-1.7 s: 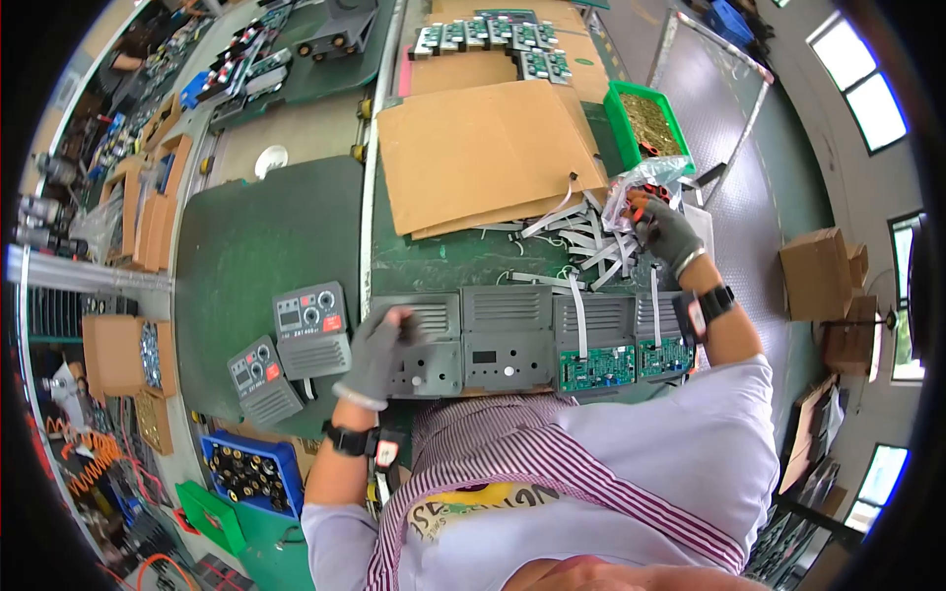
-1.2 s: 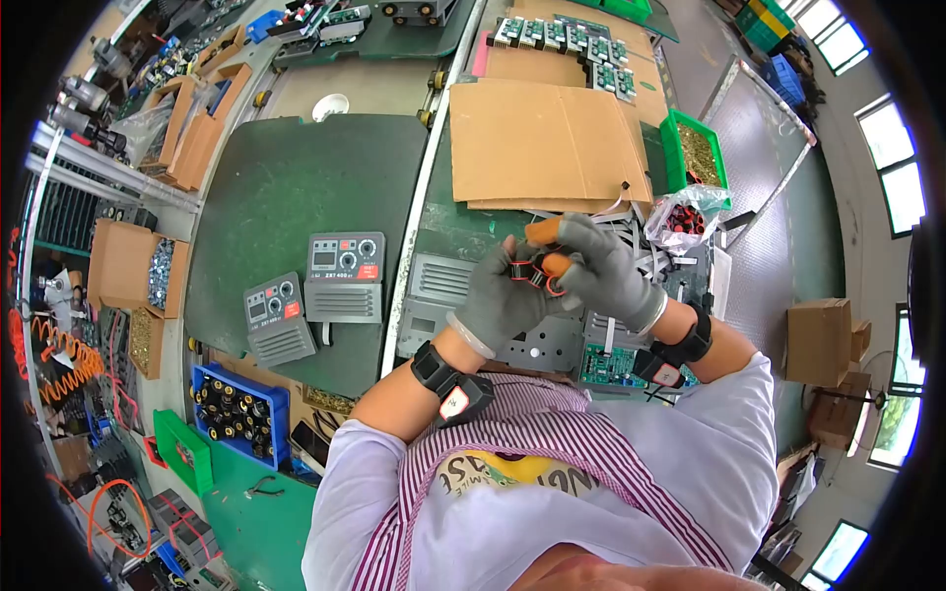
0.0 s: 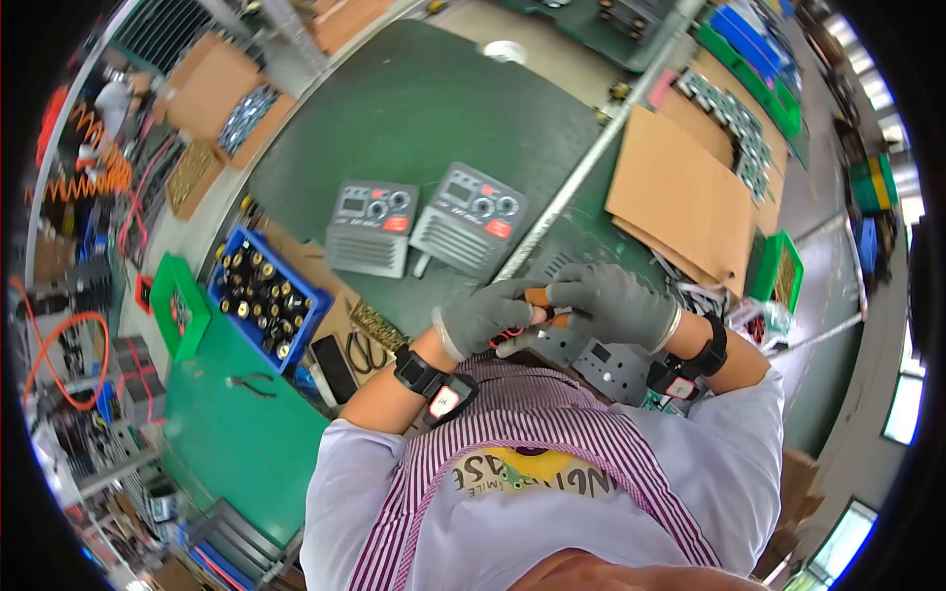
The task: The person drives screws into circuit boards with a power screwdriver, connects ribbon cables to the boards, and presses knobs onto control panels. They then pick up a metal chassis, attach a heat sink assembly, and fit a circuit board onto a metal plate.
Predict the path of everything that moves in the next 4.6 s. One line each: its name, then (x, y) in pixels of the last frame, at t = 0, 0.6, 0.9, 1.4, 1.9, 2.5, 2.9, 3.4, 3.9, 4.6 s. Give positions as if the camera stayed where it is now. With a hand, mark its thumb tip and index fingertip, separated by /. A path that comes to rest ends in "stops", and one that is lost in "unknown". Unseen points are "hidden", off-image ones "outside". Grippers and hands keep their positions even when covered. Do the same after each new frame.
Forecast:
red and black knob: hidden (377, 262) (373, 205) stops
red and black knob: hidden hidden (357, 292) (351, 270) (365, 265) (360, 263) (397, 192) stops
red and black knob: hidden hidden (365, 304) (359, 291) (371, 296) (370, 290) (370, 286) hidden hidden (390, 252)
red and black knob: hidden hidden (359, 311) (351, 301) (360, 303) (360, 295) (360, 290) hidden hidden hidden
left hand: (542, 309)/(558, 311) (367, 269)/(383, 268) (350, 271)/(360, 272) (345, 263)/(363, 257) (360, 267)/(374, 267) (358, 268)/(368, 270) (355, 259)/(370, 258) (355, 257)/(373, 262) (356, 259)/(366, 269) (377, 268)/(387, 273)
right hand: (564, 326)/(552, 301) (387, 270)/(374, 249) (380, 212)/(375, 200) (382, 212)/(381, 201) (379, 212)/(380, 203) (366, 223)/(354, 210) (400, 203)/(390, 190) (400, 201)/(399, 192) (399, 201)/(399, 196) (386, 247)/(371, 229)

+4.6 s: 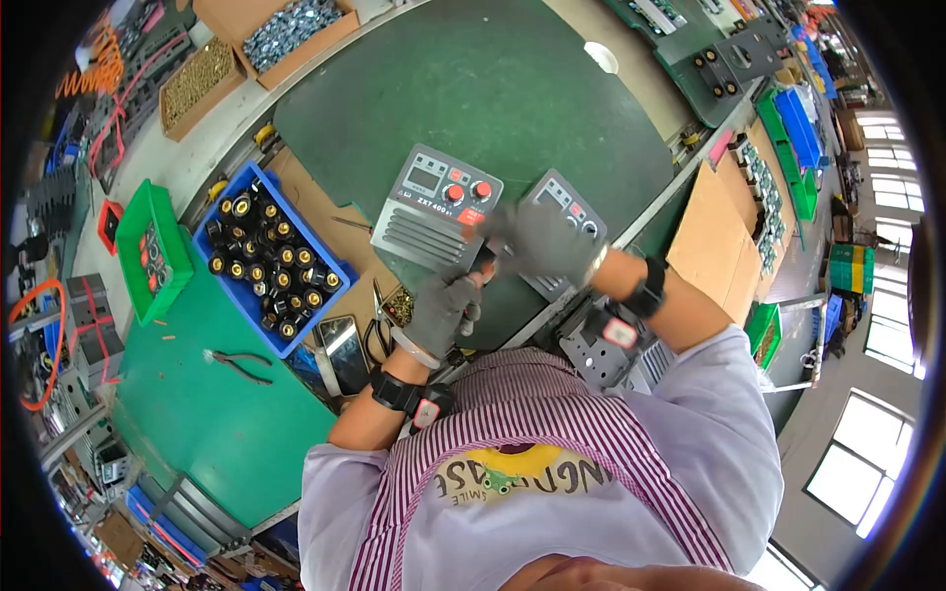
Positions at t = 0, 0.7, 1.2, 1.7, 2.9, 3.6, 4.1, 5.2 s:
red and black knob: (485, 262) (557, 288) (580, 224) stops
red and black knob: hidden hidden (518, 283) (515, 287) (547, 277) (613, 241) (615, 233) (593, 227)
left hand: (473, 281)/(479, 288) (539, 286)/(549, 296) (520, 285)/(528, 279) (513, 280)/(522, 277) (530, 284)/(542, 286) (547, 215)/(534, 190) (541, 202)/(519, 193) (544, 212)/(527, 198)
right hand: (496, 263)/(478, 234) (565, 306)/(561, 278) (584, 233)/(581, 215) (578, 235)/(581, 225) (548, 293)/(545, 268) (611, 252)/(607, 231) (615, 242)/(615, 229) (598, 237)/(592, 231)

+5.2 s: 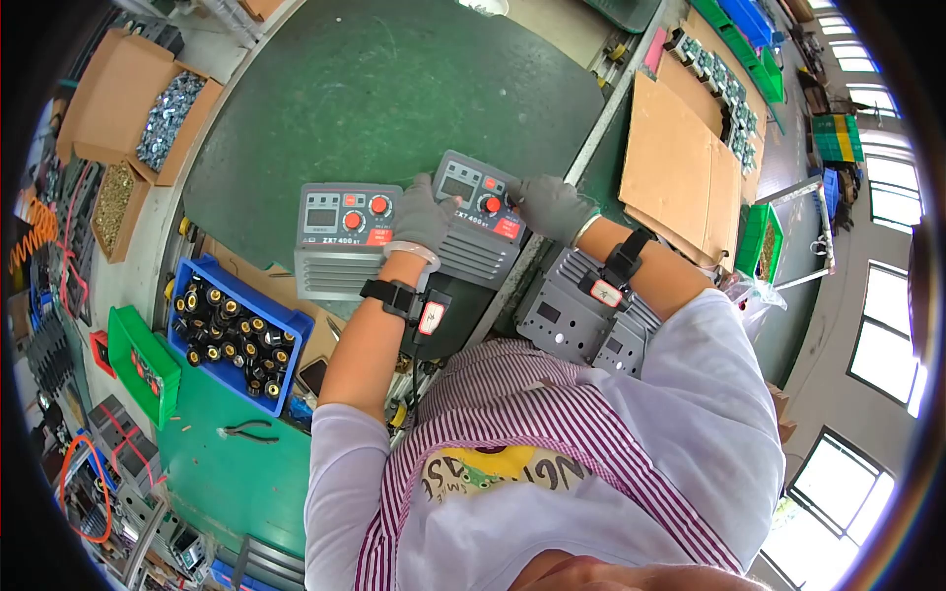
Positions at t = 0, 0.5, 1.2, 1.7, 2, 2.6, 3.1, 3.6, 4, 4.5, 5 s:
gray control panel with circuit board: (346, 241) (347, 244) (273, 287) (358, 280) (352, 262) (319, 44) (324, 14) (317, 28) stops
gray control panel with circuit board: (479, 219) (473, 222) (405, 209) (390, 196) (384, 192) outside outside stops
left hand: (454, 201)/(432, 191) (304, 242)/(293, 246) (300, 331)/(287, 325) (416, 329)/(403, 320) (403, 303)/(401, 297) (344, 86)/(343, 75) (345, 46)/(342, 36) (327, 126)/(319, 106) (276, 418)/(262, 403) (377, 568)/(372, 567) (333, 584)/(341, 572)
right hand: (523, 207)/(516, 201) (519, 229)/(517, 235) (385, 185)/(390, 170) (433, 200)/(433, 197) (425, 210)/(425, 209) (391, 11)/(393, 15) outside (377, 25)/(381, 26) (358, 350)/(312, 303) (455, 563)/(427, 547) outside

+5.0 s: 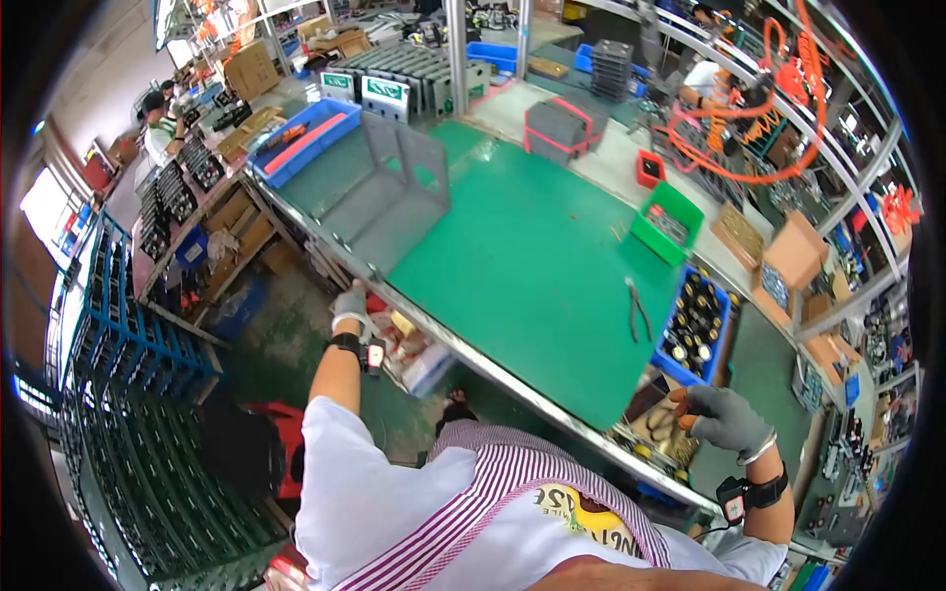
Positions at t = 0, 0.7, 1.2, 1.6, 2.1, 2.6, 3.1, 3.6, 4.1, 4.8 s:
gray L-shaped metal chassis: (384, 207) (370, 207) (358, 190) (460, 226) (759, 435) (779, 469) stops
left hand: (358, 280)/(360, 300) (318, 258)/(315, 245) (309, 222)/(316, 220) (367, 232)/(380, 231) (734, 409)/(731, 407) (765, 447)/(759, 445) (526, 453)/(517, 461) (372, 524)/(374, 523) (407, 562)/(410, 556) (371, 572)/(375, 569)
right hand: (685, 425)/(676, 401) (400, 167)/(414, 155) (393, 141)/(403, 137) (529, 196)/(542, 193) (805, 462)/(805, 462) (812, 494)/(819, 501) (654, 497)/(646, 488) (609, 470)/(610, 464) (612, 477)/(608, 477) (368, 552)/(368, 549)

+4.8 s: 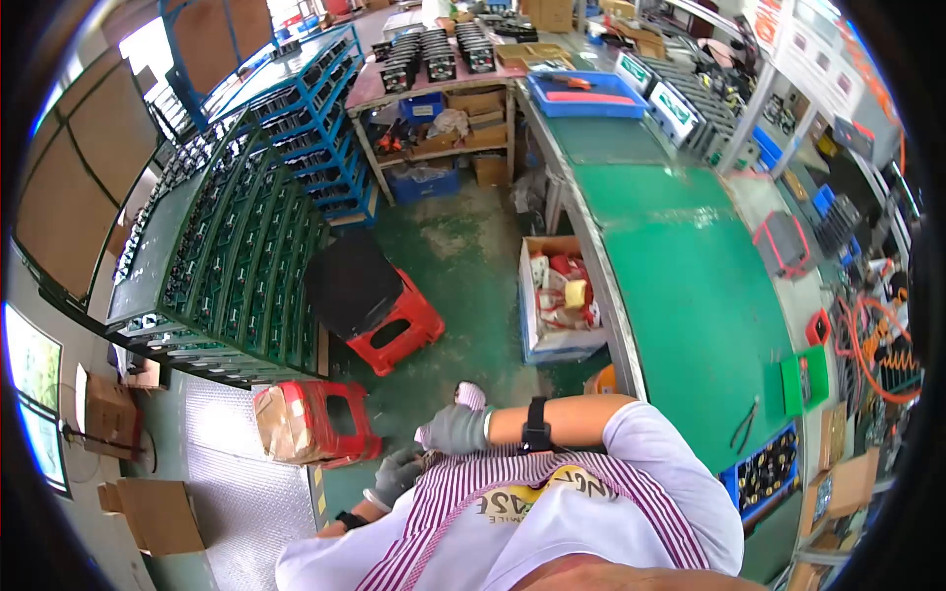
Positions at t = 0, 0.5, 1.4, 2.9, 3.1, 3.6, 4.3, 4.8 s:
black heat sink assembly: (439, 64) (439, 64) (439, 64) (395, 51) (470, 44) (657, 202) (750, 279) (766, 288)
black heat sink assembly: (396, 75) (396, 75) (396, 75) (354, 51) (394, 39) (540, 55) (702, 153) (756, 229)
left hand: (421, 464)/(424, 463) (369, 363)/(375, 359) (397, 141)/(392, 144) (363, 49)/(361, 55) (396, 36)/(398, 41) (533, 43)/(539, 56) (704, 145)/(705, 155) (758, 218)/(757, 228)
right hand: (443, 446)/(440, 443) (373, 341)/(375, 343) (419, 138)/(416, 145) (404, 42)/(407, 41) (474, 30)/(477, 28) (665, 159)/(671, 165) (764, 256)/(767, 260) (716, 263)/(732, 275)

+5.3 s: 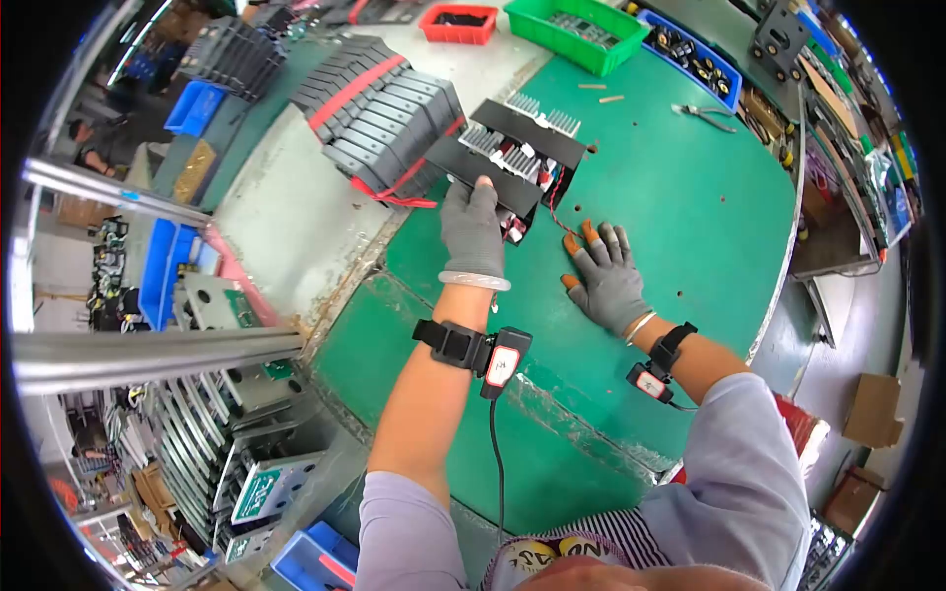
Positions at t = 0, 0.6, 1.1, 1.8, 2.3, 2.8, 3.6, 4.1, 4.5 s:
black heat sink assembly: outside outside outside outside outside outside (444, 197) (463, 210) (463, 210)
black heat sink assembly: outside outside outside outside outside outside (386, 364) (433, 263) (433, 263)
left hand: (480, 182)/(486, 181) outside outside outside outside outside (381, 425)/(380, 396) (383, 359)/(384, 355) outside
right hand: (571, 283)/(576, 247) (571, 269)/(570, 235) (595, 368)/(581, 344) outside outside outside (467, 271)/(461, 244) (550, 419)/(539, 399) outside

